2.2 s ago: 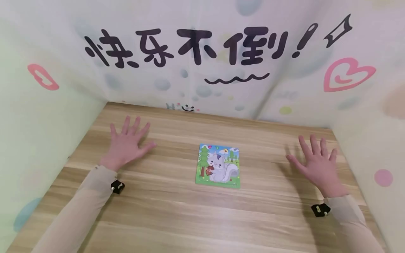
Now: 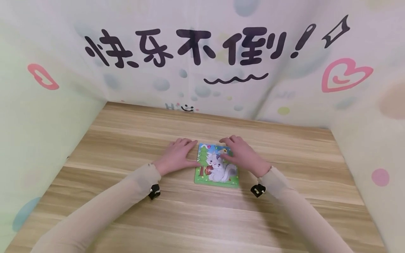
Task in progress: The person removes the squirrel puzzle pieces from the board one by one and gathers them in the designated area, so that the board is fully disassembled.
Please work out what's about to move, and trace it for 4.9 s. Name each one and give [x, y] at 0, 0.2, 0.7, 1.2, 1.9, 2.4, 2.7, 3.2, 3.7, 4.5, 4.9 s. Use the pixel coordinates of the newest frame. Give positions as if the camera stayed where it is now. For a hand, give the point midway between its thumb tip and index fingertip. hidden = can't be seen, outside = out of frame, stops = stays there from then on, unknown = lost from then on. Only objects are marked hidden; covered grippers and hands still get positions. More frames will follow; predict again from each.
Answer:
right hand: [219, 150] [212, 153] [207, 154] stops

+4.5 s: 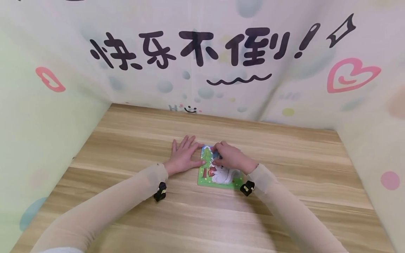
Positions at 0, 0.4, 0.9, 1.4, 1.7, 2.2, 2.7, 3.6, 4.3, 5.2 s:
puzzle piece with green treetop: [209, 154] [210, 155] [210, 155] [219, 157] [226, 158] [250, 159] [258, 157] stops
right hand: [212, 157] [211, 156] [212, 157] [220, 158] [228, 159] [251, 158] [260, 157] [258, 155] [220, 157] [215, 160]

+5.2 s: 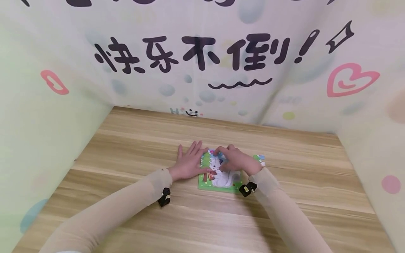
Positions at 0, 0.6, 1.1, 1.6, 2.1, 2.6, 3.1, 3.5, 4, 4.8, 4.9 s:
puzzle piece with sky and squirrel ear: [221, 158] [221, 158] [220, 157] [220, 156] [221, 158] [222, 157] [221, 158] [224, 157] [229, 163] [265, 162] [270, 162]
right hand: [216, 162] [217, 163] [216, 162] [219, 160] [221, 159] [221, 158] [222, 158] [224, 158] [232, 165] [267, 164] [274, 163]

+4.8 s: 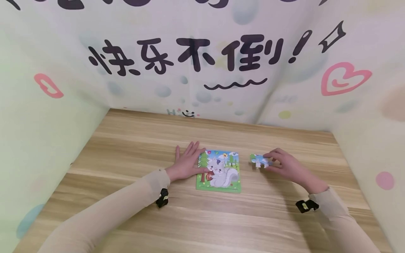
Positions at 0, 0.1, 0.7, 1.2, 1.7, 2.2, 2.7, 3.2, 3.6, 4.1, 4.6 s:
puzzle piece with sky and squirrel ear: [262, 162] [267, 161] [275, 161] stops
right hand: [264, 163] [270, 162] [275, 162] [274, 162] [274, 162] [274, 162] [274, 160] [247, 164] [227, 166] stops

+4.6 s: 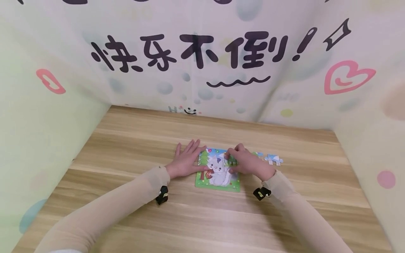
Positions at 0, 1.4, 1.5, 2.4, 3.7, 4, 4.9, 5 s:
puzzle piece with sun and small trees: [231, 160] [232, 160] [233, 161] [265, 162] [291, 162] stops
right hand: [227, 164] [231, 164] [233, 165] [264, 164] [289, 165] [289, 164] [291, 161] [292, 160]

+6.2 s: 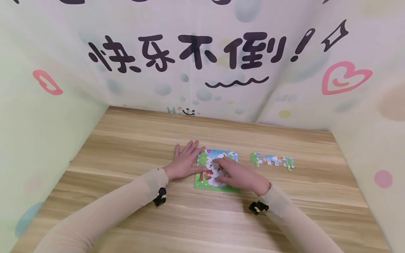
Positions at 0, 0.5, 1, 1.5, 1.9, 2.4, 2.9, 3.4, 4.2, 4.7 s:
puzzle piece with foliage and squirrel face: [206, 167] [206, 167] [206, 167] [206, 167] [204, 167] [206, 167] [205, 167] [207, 167] [220, 170] [244, 174]
right hand: [214, 170] [212, 172] [210, 172] [209, 171] [210, 171] [209, 169] [208, 168] [208, 169] [221, 172] [244, 176]

